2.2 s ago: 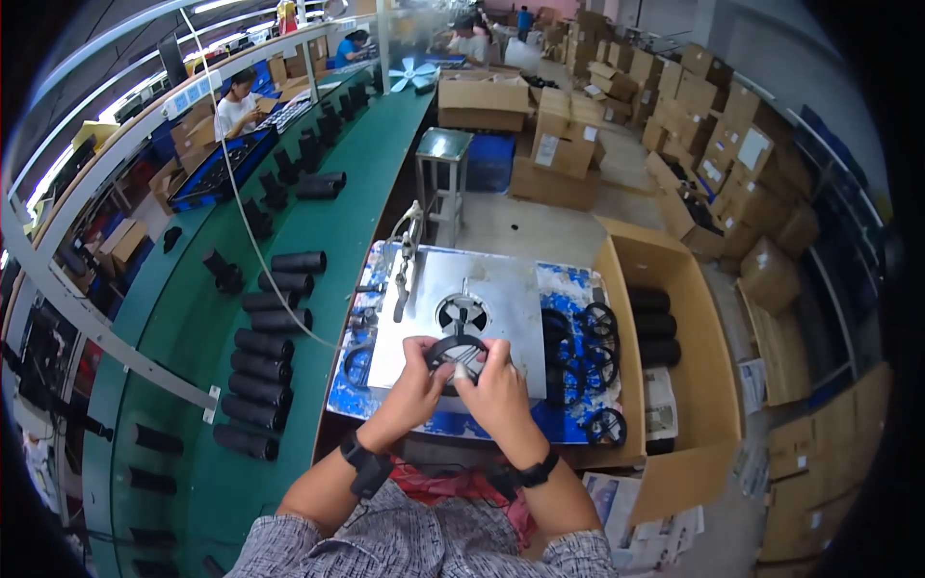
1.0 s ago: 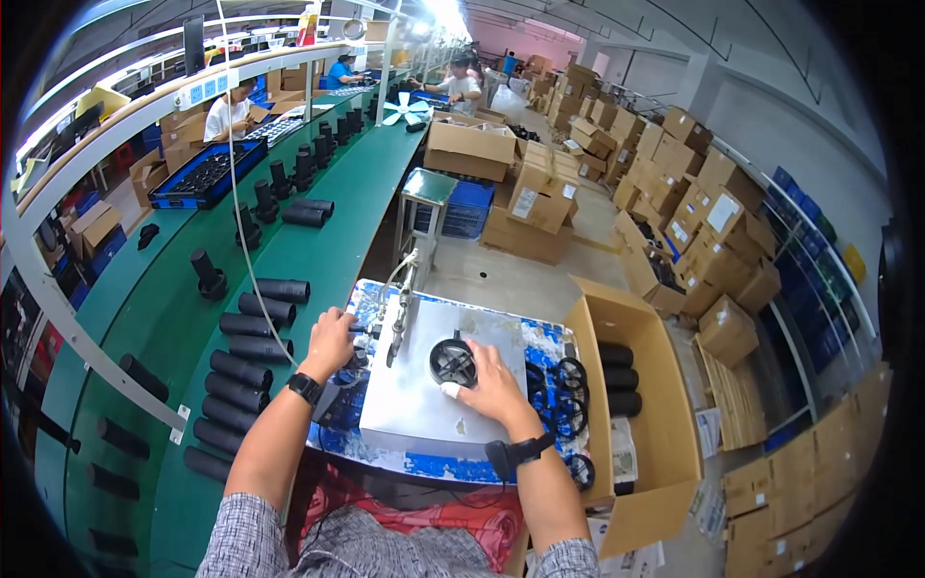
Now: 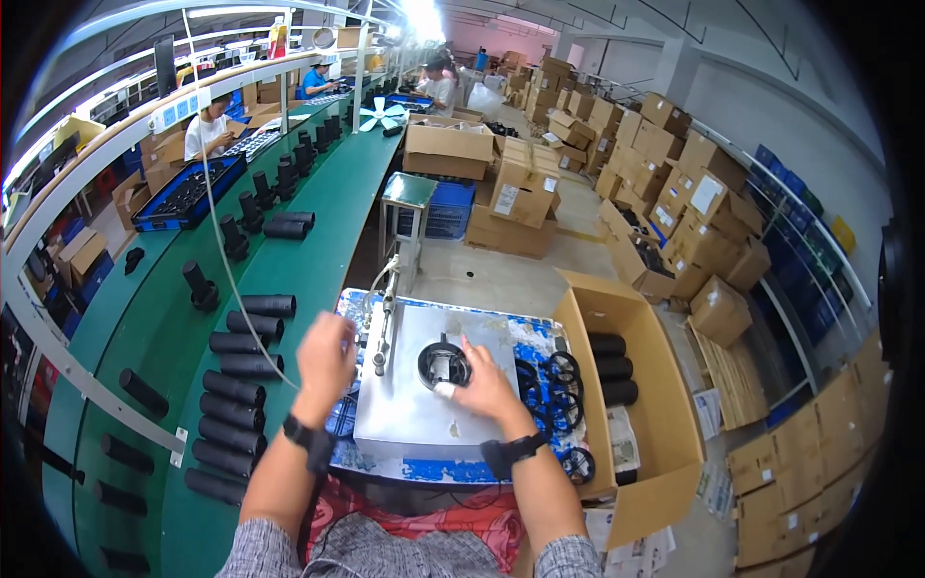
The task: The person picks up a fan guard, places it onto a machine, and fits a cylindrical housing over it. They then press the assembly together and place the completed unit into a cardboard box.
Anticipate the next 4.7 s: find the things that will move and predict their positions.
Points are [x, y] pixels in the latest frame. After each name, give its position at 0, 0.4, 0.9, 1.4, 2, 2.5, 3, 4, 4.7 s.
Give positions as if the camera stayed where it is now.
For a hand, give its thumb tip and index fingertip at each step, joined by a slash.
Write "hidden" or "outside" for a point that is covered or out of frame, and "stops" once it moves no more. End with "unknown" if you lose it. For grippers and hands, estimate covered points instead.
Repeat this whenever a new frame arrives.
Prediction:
black round fan guard: [444, 366] [440, 365] [446, 364] [438, 369] [438, 369] [438, 369] [438, 369] [439, 366] [205, 364]
black cylindrical housing: [143, 392] [143, 392] [143, 392] [192, 393] [281, 391] [469, 343] [444, 350] [450, 347] [190, 350]
left hand: [359, 348]/[357, 339] [436, 392]/[441, 378] [435, 391]/[441, 370] [142, 350]/[127, 333] [305, 404]/[290, 351] [402, 430]/[400, 407] [404, 434]/[405, 414] [318, 386]/[321, 379] [210, 353]/[182, 331]
right hand: [445, 387]/[466, 337] [453, 361]/[462, 345] [456, 358]/[469, 350] [504, 429]/[506, 421] [407, 452]/[416, 413] [453, 350]/[468, 330] [436, 366]/[458, 335] [441, 360]/[460, 336] [401, 484]/[405, 458]

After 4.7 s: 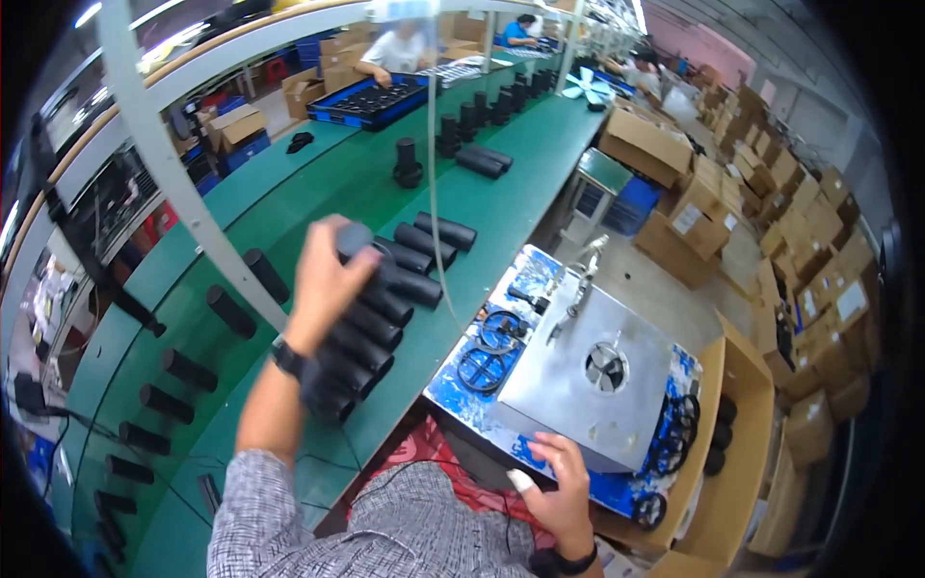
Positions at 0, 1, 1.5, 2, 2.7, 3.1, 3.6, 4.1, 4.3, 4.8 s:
black round fan guard: [369, 270] [345, 235] stops
black round fan guard: [649, 510] [639, 500] [568, 450] [585, 389] [594, 356] [601, 363] [603, 364] [599, 358] [604, 361] [605, 364]
black cylindrical housing: [358, 250] [339, 219] stops
black cylindrical housing: [266, 275] [266, 275] [266, 275] [266, 275] [266, 275] [266, 275] [266, 275] [266, 275] [266, 275] [342, 270]
left hand: [376, 260]/[351, 227] [472, 428]/[478, 422] [560, 461]/[570, 430] [574, 390]/[572, 363] [570, 352]/[569, 339] [503, 296]/[510, 284] [579, 362]/[585, 348] [584, 387]/[595, 375] [587, 386]/[598, 373] [316, 214]/[308, 190]
right hand: [521, 465]/[541, 442] [635, 519]/[650, 512] [571, 463]/[599, 447] [586, 395]/[615, 382] [589, 379]/[620, 343] [585, 384]/[620, 343] [597, 369]/[619, 339] [611, 355]/[620, 348] [614, 356]/[624, 348] [623, 431]/[634, 424]

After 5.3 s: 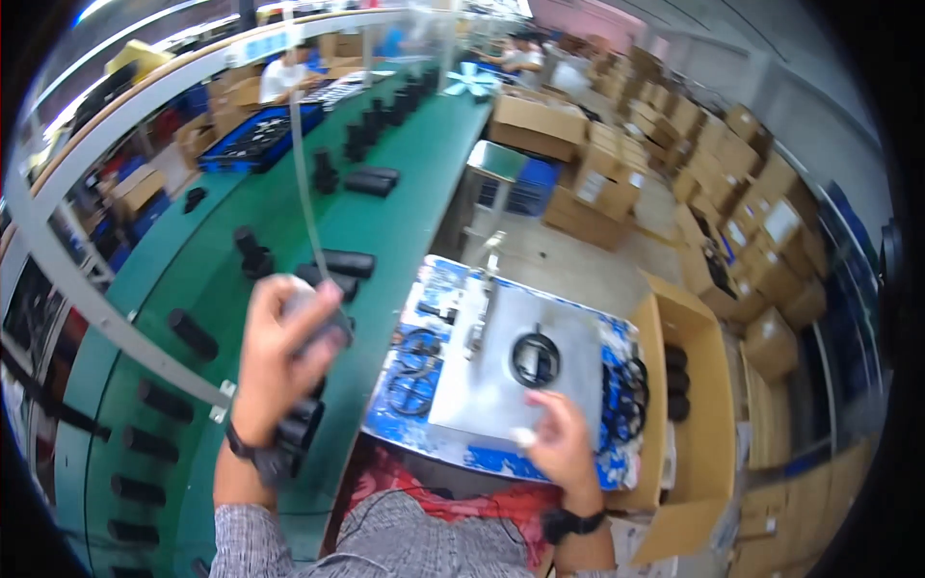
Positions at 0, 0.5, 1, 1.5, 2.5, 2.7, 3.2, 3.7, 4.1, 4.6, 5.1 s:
black round fan guard: [535, 360] [535, 360] [535, 360] [535, 360] [605, 348] [476, 439] [456, 480] [347, 428] [375, 441] [367, 460] [368, 477]
black cylindrical housing: [315, 321] [579, 353] [547, 349] [551, 348] [703, 388] [533, 428] [512, 480] [631, 467] [420, 311] [424, 318] [293, 338]
left hand: [338, 341]/[332, 293] [487, 415]/[491, 394] [487, 415]/[489, 408] [467, 385]/[470, 378] [401, 417]/[399, 386] [421, 443]/[404, 375] [470, 513]/[455, 432] [342, 430]/[340, 402] [363, 437]/[365, 420] [354, 455]/[357, 441] [354, 473]/[358, 457]
right hand: [521, 437]/[536, 403] [566, 350]/[583, 332] [526, 353]/[560, 340] [532, 360]/[558, 333] [653, 386]/[716, 300] [511, 453]/[548, 390] [509, 481]/[528, 438] [646, 464]/[632, 436] [397, 292]/[406, 290] [399, 296]/[409, 304] [299, 365]/[300, 324]

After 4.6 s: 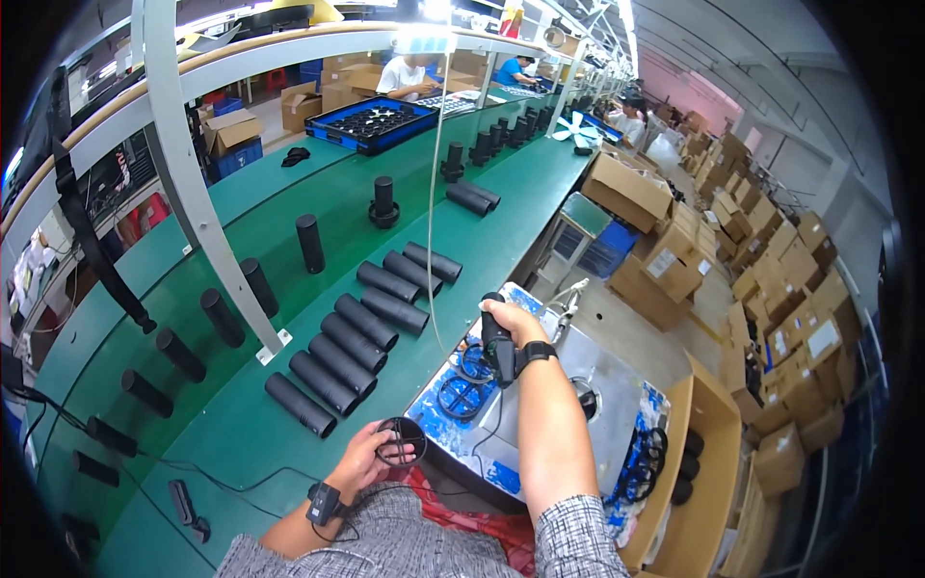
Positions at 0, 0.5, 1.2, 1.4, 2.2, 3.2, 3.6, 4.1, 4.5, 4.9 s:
black round fan guard: [400, 441] [395, 457] [476, 429] [544, 453] [550, 453] [534, 440] [534, 431] [564, 434] [588, 400] [583, 396]
black cylindrical housing: [496, 329] [373, 309] [383, 304] stops
black cylindrical housing: [309, 243] [309, 243] [309, 243] [309, 243] [344, 315] [366, 324] stops
black cylindrical housing: [259, 288] [259, 288] [259, 288] [259, 288] [259, 288] [325, 353] [351, 347] stops
left hand: [390, 433]/[396, 421] [384, 450]/[391, 436] [421, 394]/[426, 362] [363, 250]/[359, 231] [318, 276]/[314, 281] [297, 317]/[296, 313] [459, 399]/[461, 370] [553, 431]/[560, 399] [573, 398]/[573, 375] [571, 385]/[573, 366]
right hand: [479, 303]/[485, 313] [368, 335]/[382, 298] [483, 441]/[502, 410] [547, 453]/[568, 432] [556, 453]/[573, 434] [544, 450]/[563, 421] [541, 443]/[555, 412] [562, 440]/[585, 423] [582, 408]/[605, 395] [585, 400]/[605, 382]

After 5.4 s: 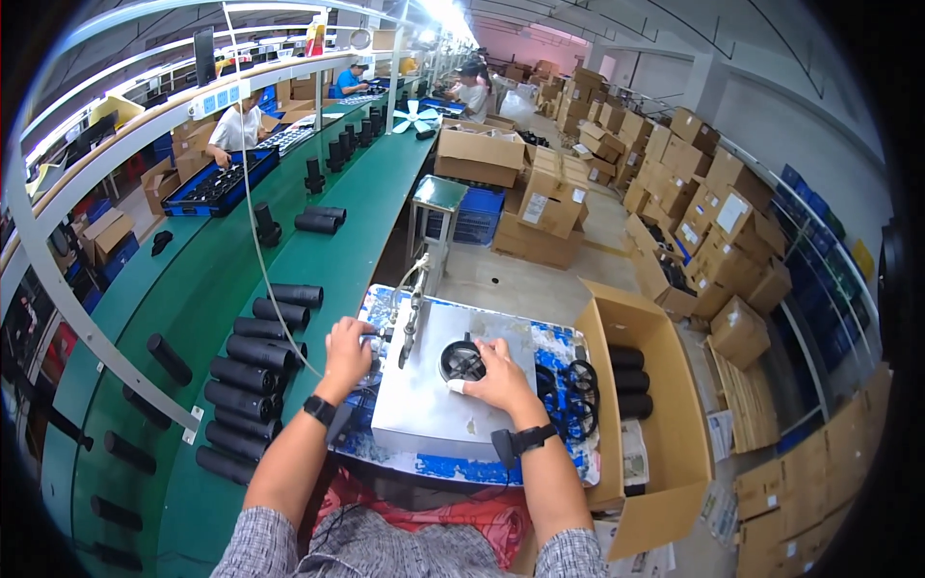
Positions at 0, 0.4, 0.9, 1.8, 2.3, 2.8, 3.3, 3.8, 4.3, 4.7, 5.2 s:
black round fan guard: [464, 364] [458, 367] [466, 365] [462, 366] [462, 366] [462, 366] [462, 366] [462, 366] [464, 365] [503, 310] [261, 344]
black cylindrical housing: [169, 358] [169, 358] [169, 358] [169, 358] [200, 316] [468, 358] [473, 343] [477, 348] [474, 347] [539, 301] [245, 328]
left hand: [370, 344]/[373, 329] [358, 333]/[365, 326] [460, 389]/[467, 374] [270, 339]/[265, 328] [204, 304]/[194, 285] [441, 412]/[430, 381] [434, 429]/[435, 410] [421, 414]/[421, 399] [372, 333]/[362, 330] [358, 404]/[353, 382] [266, 342]/[236, 302]
right hand: [461, 386]/[481, 340] [454, 390]/[476, 344] [474, 362]/[481, 340] [518, 388]/[529, 372] [502, 431]/[506, 422] [457, 375]/[485, 346] [466, 353]/[497, 332] [465, 363]/[488, 336] [466, 364]/[487, 345] [512, 321]/[541, 294] [388, 457]/[397, 423]

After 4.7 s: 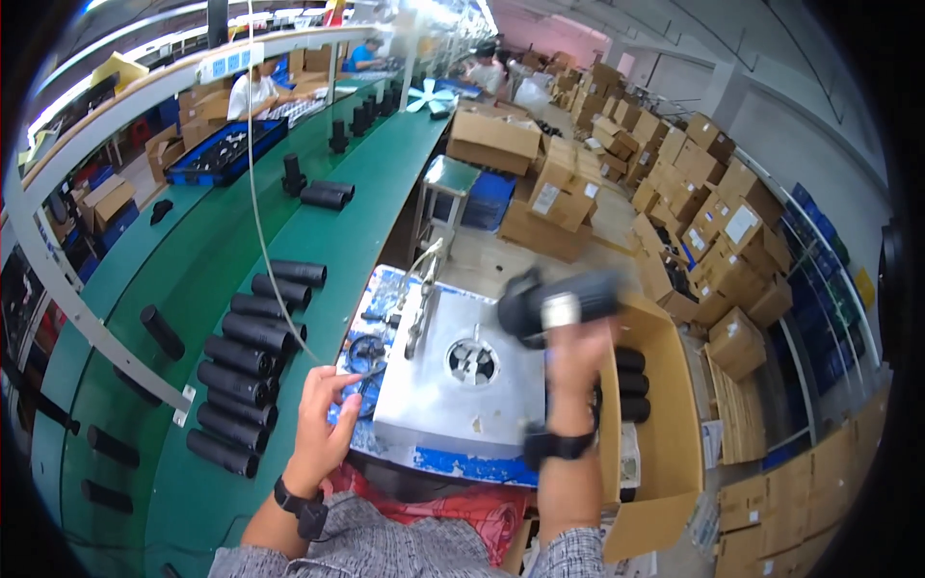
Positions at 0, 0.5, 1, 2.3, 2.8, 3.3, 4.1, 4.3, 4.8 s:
black round fan guard: [526, 308] [252, 328] [195, 301] [219, 280] stops
black round fan guard: [582, 418] [582, 418] [582, 418] [468, 435] [444, 410] [474, 353] [473, 359] stops
black cylindrical housing: [568, 303] [238, 312] [186, 286] [211, 265] stops
left hand: [361, 398]/[356, 373] [264, 326]/[233, 282] [188, 274]/[177, 250] [476, 450]/[478, 430] [441, 413]/[432, 390] [468, 353]/[459, 335] [361, 317]/[367, 305] [358, 320]/[362, 309] [465, 383]/[473, 369]
right hand: [531, 319]/[562, 292] [392, 456]/[404, 421] [562, 483]/[568, 474] [496, 475]/[508, 447] [454, 421]/[476, 393] [484, 359]/[504, 343] [463, 382]/[490, 341] [458, 380]/[487, 338] [477, 354]/[489, 333]

